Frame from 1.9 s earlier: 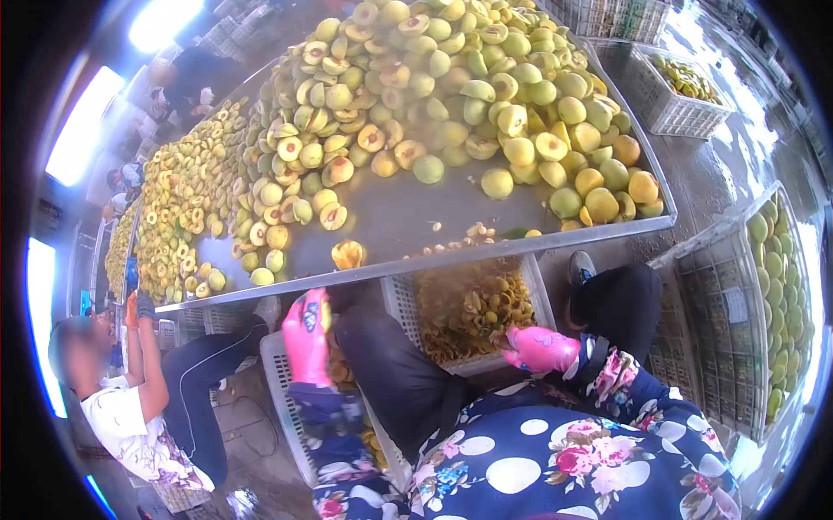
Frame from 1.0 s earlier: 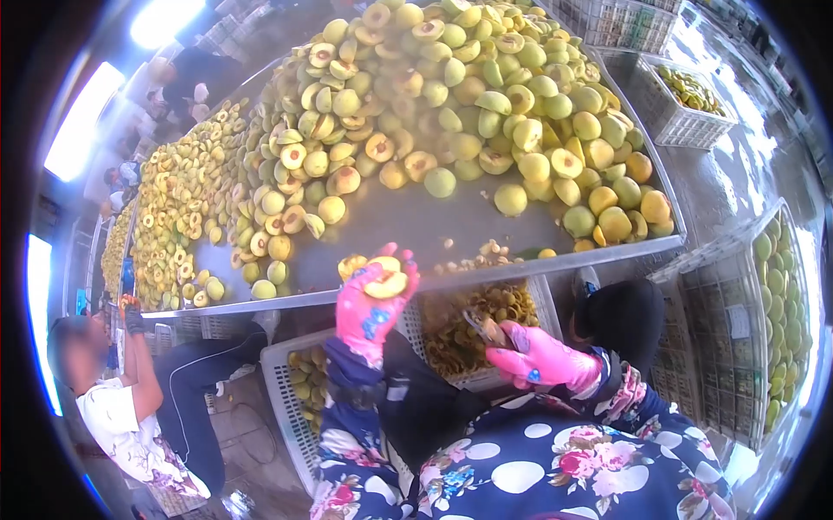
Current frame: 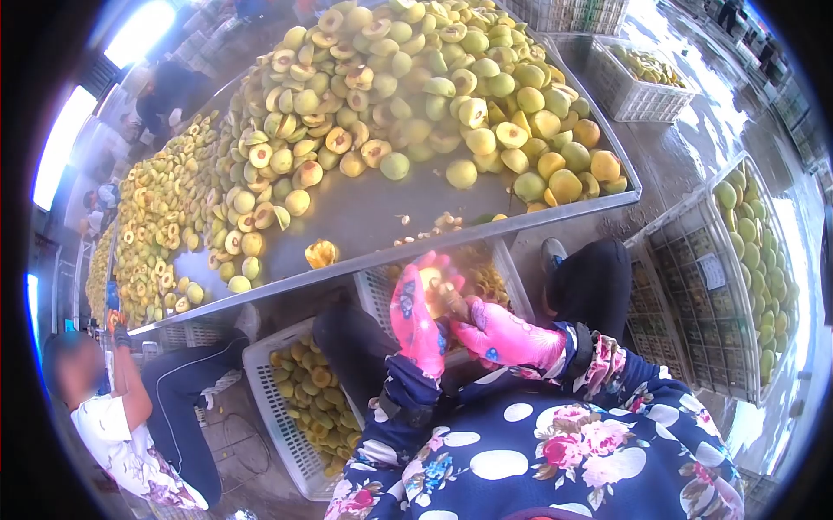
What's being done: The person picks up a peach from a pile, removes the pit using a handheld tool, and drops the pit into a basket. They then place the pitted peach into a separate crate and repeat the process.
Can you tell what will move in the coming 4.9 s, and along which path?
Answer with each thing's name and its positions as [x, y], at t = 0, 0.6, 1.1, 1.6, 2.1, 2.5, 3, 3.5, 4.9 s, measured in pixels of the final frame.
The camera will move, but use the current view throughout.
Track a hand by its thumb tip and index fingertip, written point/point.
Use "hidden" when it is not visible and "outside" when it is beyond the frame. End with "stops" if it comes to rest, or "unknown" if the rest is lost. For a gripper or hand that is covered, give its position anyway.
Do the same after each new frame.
metal pitting tool: [453, 302] [449, 310] [442, 320] [473, 324] [509, 290] [496, 277] [475, 260] [469, 295] [460, 329]
yellow peach half: [435, 289] [439, 287] [415, 294] hidden hidden hidden hidden hidden hidden
yellow-green peach half: [461, 173] [461, 173] [461, 173] [461, 173] [468, 177] [437, 255] [467, 293] [436, 291] [456, 306]
left hand: [411, 271]/[430, 257] [416, 272]/[438, 262] [389, 282]/[406, 269] [380, 228]/[361, 209] [459, 158]/[470, 166] [414, 227]/[450, 226] [482, 284]/[479, 256] [414, 269]/[445, 261] [436, 283]/[455, 281]
right hand: [456, 328]/[460, 329] [456, 330]/[462, 350] [458, 343]/[456, 357] [478, 339]/[475, 330] [513, 308]/[512, 311] [503, 304]/[501, 289] [478, 291]/[479, 271] [482, 322]/[489, 305] [471, 347]/[473, 368]

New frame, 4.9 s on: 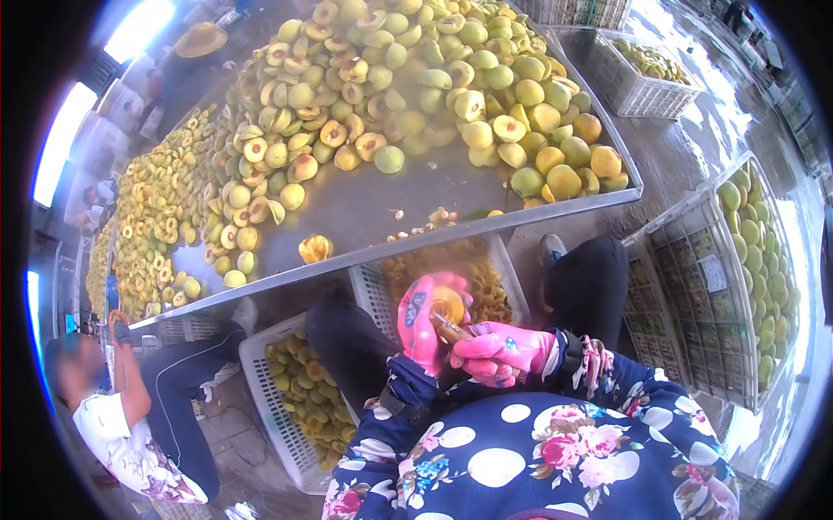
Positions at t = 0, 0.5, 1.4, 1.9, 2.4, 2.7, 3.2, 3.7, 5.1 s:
metal pitting tool: [449, 329] [453, 319] [468, 263] [463, 276] [459, 296] [456, 294] [445, 300] [444, 302] [463, 278]
green peach half: [388, 159] [388, 159] [422, 247] [438, 271] [442, 284] [439, 280] [430, 279] [435, 288] hidden
yellow peach half: [370, 146] [370, 146] [370, 146] [370, 146] [370, 146] [370, 146] [370, 146] [370, 146] [375, 174]
left hand: [426, 281]/[446, 279] [291, 263]/[276, 255] [401, 218]/[431, 217] [412, 248]/[437, 239] [429, 257]/[447, 257] [424, 259]/[440, 259] [410, 261]/[428, 258] [416, 265]/[435, 266] [379, 170]/[368, 161]
right hand: [460, 348]/[462, 369] [466, 334]/[476, 325] [473, 288]/[477, 274] [463, 302]/[474, 287] [466, 322]/[470, 307] [460, 326]/[466, 323] [447, 321]/[459, 337] [451, 319]/[455, 340] [472, 298]/[474, 300]

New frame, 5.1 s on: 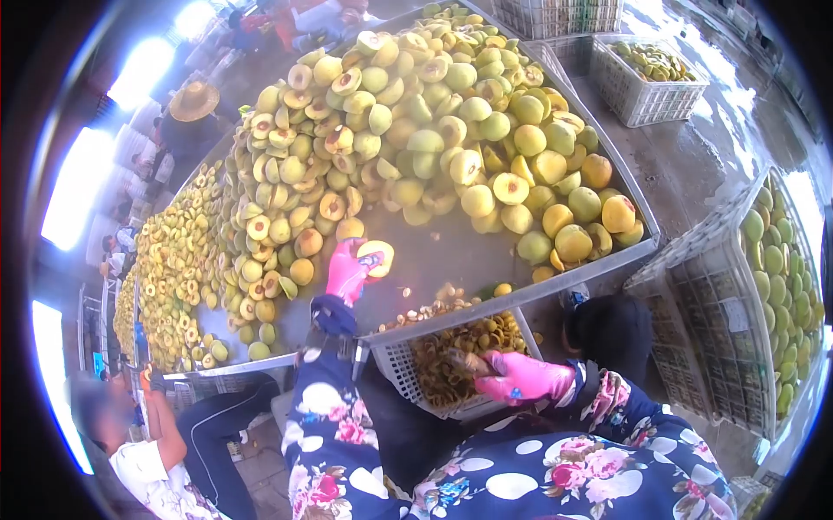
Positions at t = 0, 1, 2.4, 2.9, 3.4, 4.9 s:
metal pitting tool: [471, 363] [461, 384] [470, 393] [488, 374] [486, 357] [465, 375]
yellow peach half: [376, 257] [436, 372] hidden hidden hidden hidden
yellow peach half: hidden hidden hidden hidden [404, 291] [455, 357]
left hand: [380, 252]/[369, 241] [407, 359]/[436, 344] [300, 370]/[283, 355] [411, 206]/[418, 181] [385, 272]/[415, 264] [437, 338]/[457, 335]
right hand: [479, 385]/[483, 382] [465, 409]/[474, 393] [480, 411]/[490, 399] [496, 389]/[507, 383] [494, 381]/[498, 374] [470, 402]/[471, 400]

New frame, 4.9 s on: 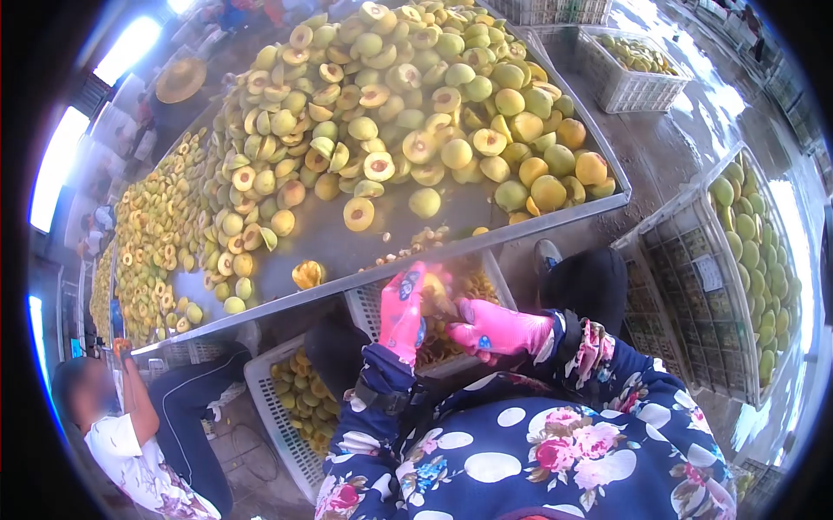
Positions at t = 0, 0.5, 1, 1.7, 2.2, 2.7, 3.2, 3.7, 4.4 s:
metal pitting tool: [445, 305] [441, 313] [444, 339] [466, 276] [442, 291] [436, 333] [441, 321] [444, 319] [461, 283]
yellow peach half: [358, 213] [358, 213] [358, 213] [376, 224] [397, 367] [375, 344] [389, 335] [400, 327] [399, 333]
left hand: [418, 266]/[437, 267] [418, 270]/[440, 272] [285, 308]/[268, 302] [394, 226]/[387, 217] [440, 319]/[451, 303] [381, 308]/[410, 289] [391, 303]/[416, 288] [405, 293]/[419, 287] [437, 320]/[434, 291]
right hand: [451, 333]/[451, 334] [452, 334]/[454, 352] [457, 356]/[470, 352] [456, 294]/[457, 291] [448, 317]/[445, 297] [442, 362]/[449, 348] [444, 346]/[450, 332] [449, 341]/[455, 327] [458, 313]/[460, 292]

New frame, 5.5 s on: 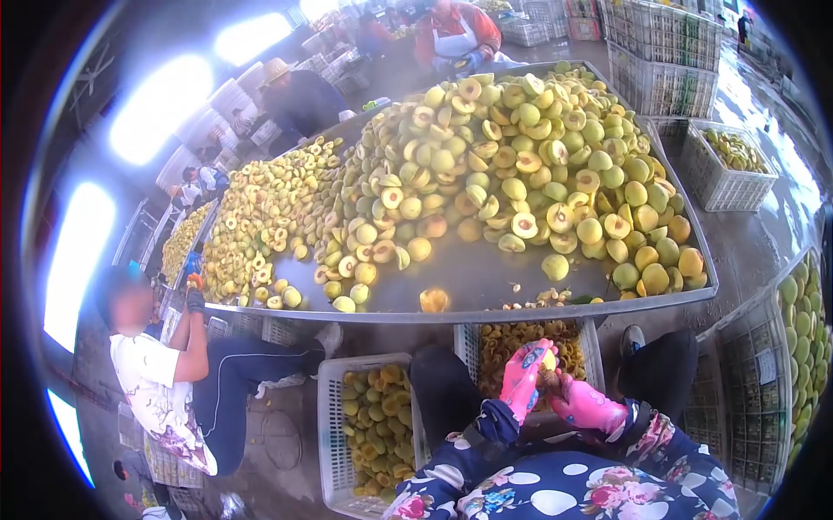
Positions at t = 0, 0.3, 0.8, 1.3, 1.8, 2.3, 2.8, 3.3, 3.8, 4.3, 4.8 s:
metal pitting tool: [552, 380] [549, 383] [548, 378] [551, 371] [561, 359] [571, 335] [563, 350] [553, 358] [553, 369] [555, 376] [547, 373]
yellow peach half: [547, 361] [547, 361] [440, 363] hidden hidden hidden hidden hidden hidden hidden hidden
yellow peach half: [525, 225] [525, 225] [525, 225] [525, 225] [518, 256] [547, 323] [545, 341] [548, 347] [548, 360] [549, 366] [518, 361]
left hand: [542, 343]/[548, 341] [540, 343]/[548, 339] [440, 349]/[438, 341] [480, 252]/[471, 243] [520, 249]/[514, 247] [541, 318]/[547, 302] [529, 321]/[550, 314] [535, 326]/[548, 325] [543, 334]/[547, 336] [548, 344]/[554, 347] [501, 338]/[511, 335]
right hand: [550, 395]/[554, 390] [550, 403]/[549, 413] [549, 400]/[552, 408] [560, 389]/[567, 383] [570, 372]/[565, 376] [573, 357]/[566, 355] [564, 375]/[568, 367] [557, 384]/[563, 375] [554, 391]/[558, 397] [556, 393]/[573, 413] [556, 396]/[549, 406]

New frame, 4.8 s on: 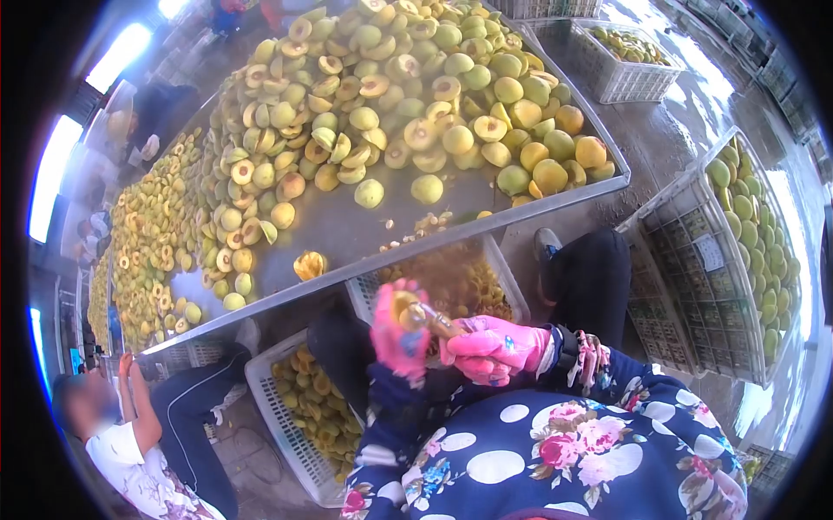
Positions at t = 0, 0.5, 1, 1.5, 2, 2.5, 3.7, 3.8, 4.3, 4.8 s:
metal pitting tool: [435, 321] [457, 332] [466, 289] [456, 292] [455, 304] [453, 326] [505, 284] [508, 280] [478, 273] [462, 256]
yellow-green peach half: [368, 194] [368, 194] [374, 194] [419, 275] [437, 292] [441, 307] hidden hidden hidden hidden
yellow-green peach half: [427, 188] [427, 188] [427, 188] [427, 188] [427, 188] [427, 188] [432, 182] [437, 180] [436, 252] [456, 286]
left hand: [380, 288]/[393, 281] [344, 221]/[327, 210] [360, 192]/[373, 185] [390, 252]/[419, 239] [410, 272]/[432, 260] [426, 285]/[438, 282] [441, 188]/[413, 176] [455, 184]/[431, 178] [411, 230]/[436, 221] [440, 263]/[449, 253]
right hand: [454, 347]/[451, 360] [468, 346]/[470, 338] [475, 309]/[479, 310] [463, 320]/[467, 315] [458, 330]/[459, 320] [456, 346]/[453, 343] [507, 303]/[516, 305] [511, 300]/[517, 305] [482, 298]/[481, 296] [457, 286]/[463, 271]

